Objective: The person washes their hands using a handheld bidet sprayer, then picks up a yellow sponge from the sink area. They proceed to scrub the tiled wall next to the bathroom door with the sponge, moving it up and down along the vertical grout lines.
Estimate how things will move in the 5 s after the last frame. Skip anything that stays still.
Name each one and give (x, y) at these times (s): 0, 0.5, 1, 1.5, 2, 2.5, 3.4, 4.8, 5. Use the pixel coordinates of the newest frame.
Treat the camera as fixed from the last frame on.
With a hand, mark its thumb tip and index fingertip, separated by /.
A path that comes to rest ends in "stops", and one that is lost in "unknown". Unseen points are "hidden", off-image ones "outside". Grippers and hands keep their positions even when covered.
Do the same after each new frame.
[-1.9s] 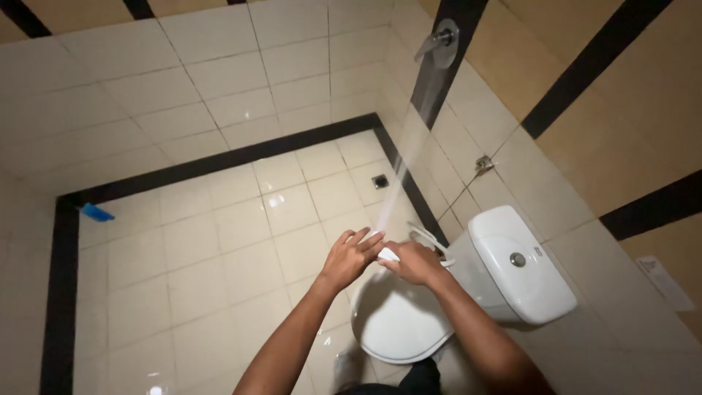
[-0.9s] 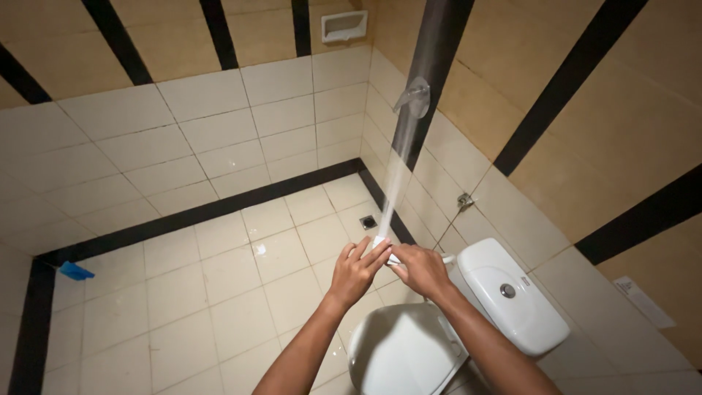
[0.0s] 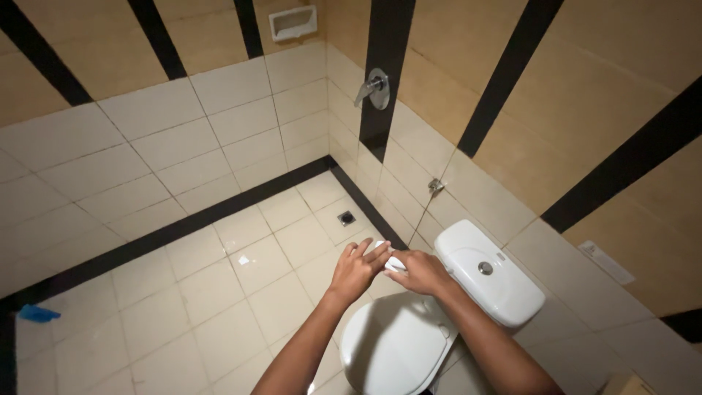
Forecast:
white handheld bidet sprayer: (388, 257) (382, 262) (360, 258) (370, 269) (391, 257) (422, 249) (402, 236) (401, 221) (403, 220)
left hand: (377, 266)/(388, 251) (369, 272)/(383, 253) (362, 275)/(360, 246) (365, 279)/(368, 262) (392, 272)/(385, 262) (396, 268)/(402, 258) (392, 258)/(392, 253) (393, 243)/(390, 242) (392, 245)/(390, 234)
right hand: (386, 273)/(390, 258) (381, 275)/(383, 255) (367, 274)/(369, 256) (371, 283)/(372, 262) (393, 272)/(389, 249) (412, 267)/(405, 248) (403, 251)/(396, 245) (400, 271)/(397, 239) (398, 270)/(398, 234)

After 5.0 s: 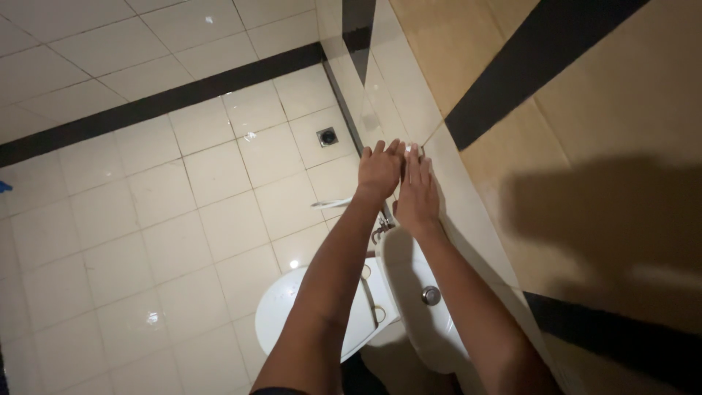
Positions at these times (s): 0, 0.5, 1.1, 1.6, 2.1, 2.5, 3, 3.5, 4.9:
white handheld bidet sprayer: (409, 149) (373, 173) (360, 112) (360, 112) (360, 112) hidden hidden hidden hidden
left hand: (400, 162)/(401, 144) (369, 193)/(364, 152) (342, 174)/(317, 138) (255, 166)/(226, 130) (188, 144)/(158, 108) (124, 175)/(77, 153) (26, 306)/outside outside outside
right hand: (398, 201)/(410, 151) (372, 210)/(377, 165) (360, 189)/(361, 144) (306, 164)/(316, 114) (260, 128)/(269, 80) (212, 130)/(199, 80) (108, 183)/(58, 144) (66, 274)/(10, 244) outside

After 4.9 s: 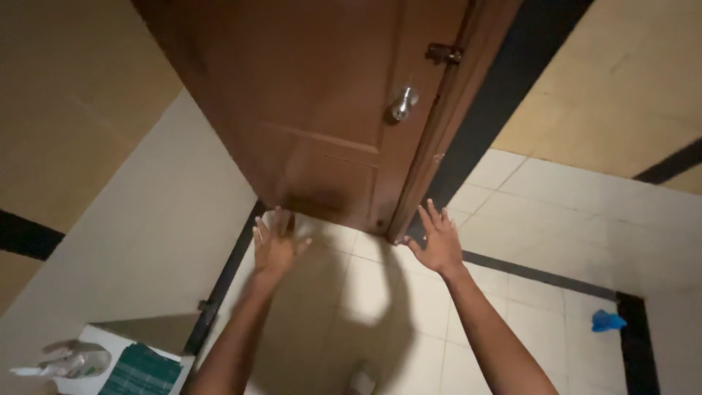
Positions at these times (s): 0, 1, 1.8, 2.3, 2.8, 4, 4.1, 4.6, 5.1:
left hand: (309, 239)/(293, 210) (272, 239)/(243, 224) (256, 322)/(215, 324) (235, 391)/outside outside outside outside outside outside
right hand: (406, 240)/(421, 205) (337, 195)/(331, 161) (290, 249)/(264, 224) (244, 312)/(207, 301) (193, 361)/(151, 363) outside outside outside outside

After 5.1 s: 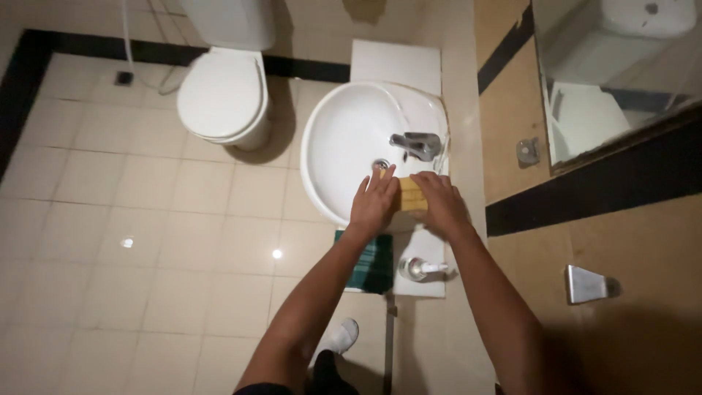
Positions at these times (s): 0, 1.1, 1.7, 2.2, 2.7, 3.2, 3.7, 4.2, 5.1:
yellow sponge: (408, 193) outside outside hidden hidden hidden hidden hidden hidden
left hand: (386, 202)/(394, 176) outside outside outside outside outside unknown
right hand: (415, 217)/(412, 175) outside outside outside outside outside outside unknown

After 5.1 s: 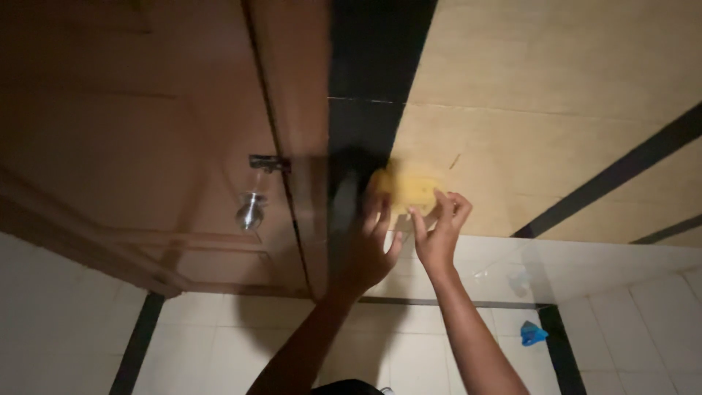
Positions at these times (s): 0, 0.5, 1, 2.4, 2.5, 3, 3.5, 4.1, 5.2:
yellow sponge: (409, 191) (419, 224) (450, 210) (483, 195) (481, 192) (497, 226) (557, 213) (614, 217) (657, 198)
left hand: (398, 235)/(386, 197) (406, 264)/(403, 230) (436, 250)/(430, 209) (468, 243)/(470, 198) (470, 239)/(466, 196) (481, 263)/(482, 226) (530, 254)/(537, 217) (588, 257)/(604, 216) (623, 235)/(656, 192)
right hand: (412, 209)/(436, 190) (425, 237)/(445, 219) (455, 222)/(479, 203) (497, 219)/(513, 196) (488, 217)/(512, 197) (501, 236)/(519, 221) (560, 227)/(588, 210) (609, 228)/(640, 212) (646, 210)/(689, 189)

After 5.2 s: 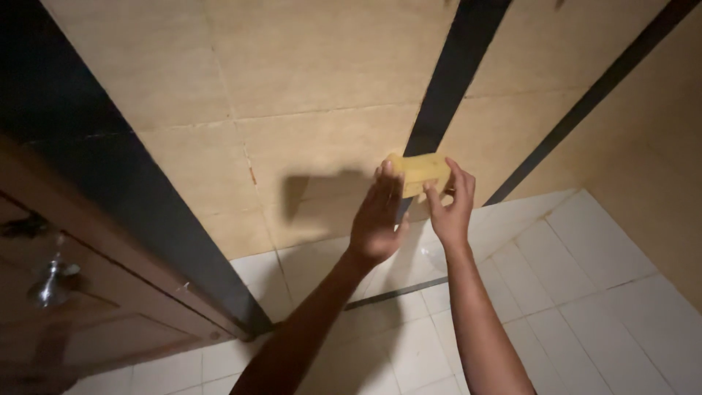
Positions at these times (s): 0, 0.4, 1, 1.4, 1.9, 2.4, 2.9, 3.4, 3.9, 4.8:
yellow sponge: (420, 174) (381, 200) (349, 141) (297, 208) (205, 179) (177, 222) (143, 209) (69, 172) (106, 206) (85, 191)
left hand: (404, 213)/(400, 173) (372, 240)/(361, 200) (338, 186)/(313, 136) (291, 249)/(267, 216) (204, 219)/(139, 176) (185, 266)/(119, 239) (147, 247)/(85, 215) (69, 210)/(2, 173) (104, 247)/(53, 215) (102, 220)/(18, 190)
right hand: (426, 185)/(445, 160) (388, 210)/(403, 188) (368, 156)/(392, 124) (306, 231)/(328, 197) (229, 202)/(248, 156) (213, 244)/(208, 215) (180, 220)/(164, 197) (99, 207)/(74, 164) (148, 228)/(127, 207) (129, 203)/(98, 182)

